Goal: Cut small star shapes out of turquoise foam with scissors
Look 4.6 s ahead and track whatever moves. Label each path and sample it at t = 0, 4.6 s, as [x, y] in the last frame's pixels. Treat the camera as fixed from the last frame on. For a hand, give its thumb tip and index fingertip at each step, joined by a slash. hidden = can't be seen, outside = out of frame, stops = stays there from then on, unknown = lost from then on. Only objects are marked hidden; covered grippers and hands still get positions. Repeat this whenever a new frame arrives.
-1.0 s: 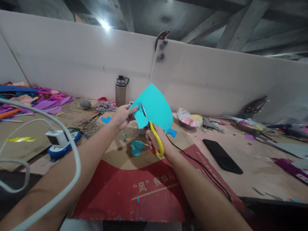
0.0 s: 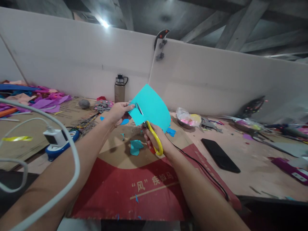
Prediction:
large turquoise foam sheet: [151, 108] [130, 102]
left hand: [139, 105]/[133, 108] [127, 99]/[129, 96]

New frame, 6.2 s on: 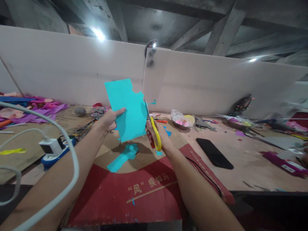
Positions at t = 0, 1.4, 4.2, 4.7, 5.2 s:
large turquoise foam sheet: [127, 110] [128, 113] [118, 114] [114, 113] [112, 112]
yellow and red handled scissors: hidden [153, 127] hidden hidden [159, 140]
turquoise foam scraps: hidden hidden [125, 142] [122, 142] [124, 153]
left hand: [127, 108]/[127, 101] [128, 110]/[129, 105] [113, 111]/[113, 110] [109, 110]/[109, 109] [108, 110]/[110, 109]

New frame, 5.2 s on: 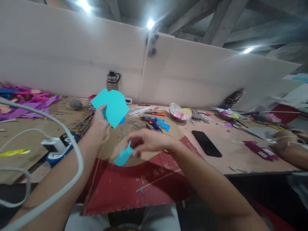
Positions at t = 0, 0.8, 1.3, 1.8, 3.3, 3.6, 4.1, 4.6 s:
large turquoise foam sheet: [112, 107] [108, 103] [109, 102] [110, 102] [135, 109] [162, 109] [179, 128] [182, 130]
yellow and red handled scissors: [161, 133] [161, 133] [161, 133] [161, 133] [161, 133] [161, 133] [161, 133] [163, 141]
turquoise foam strip: [121, 159] [121, 159] [121, 159] [121, 159] [121, 159] [121, 159] [127, 155] [130, 151]
left hand: [108, 104]/[108, 103] [103, 103]/[103, 100] [105, 103]/[103, 99] [105, 102]/[104, 100] [135, 111]/[132, 108] [130, 113]/[130, 115] [138, 142]/[137, 136] [131, 143]/[129, 140]
right hand: [132, 155]/[125, 153] [124, 132]/[121, 133] [127, 132]/[123, 132] [125, 130]/[123, 129] [146, 122]/[145, 121] [171, 120]/[170, 119] [189, 130]/[194, 124] [162, 139]/[163, 133]

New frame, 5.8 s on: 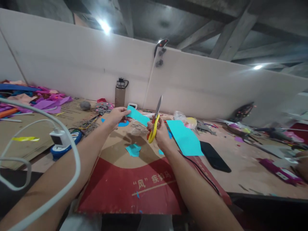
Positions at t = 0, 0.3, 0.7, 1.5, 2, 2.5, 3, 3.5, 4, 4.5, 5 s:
yellow and red handled scissors: [155, 124] [161, 127] [162, 128] [164, 129] [161, 131] [160, 130] [167, 128] [163, 127] [158, 131] stops
turquoise foam strip: [139, 117] [142, 117] [141, 117] [135, 124] [128, 144] stops
small turquoise foam piece: [134, 149] [134, 149] [134, 149] [134, 149] [134, 149] [139, 145] [141, 112] [140, 107] [140, 108] stops
left hand: [134, 111]/[130, 113] [139, 112]/[136, 114] [144, 119]/[139, 118] [135, 124]/[130, 120] [135, 144]/[138, 138] [137, 148]/[139, 142] [146, 113]/[141, 113] [144, 106]/[140, 107] [144, 108]/[139, 109] stops

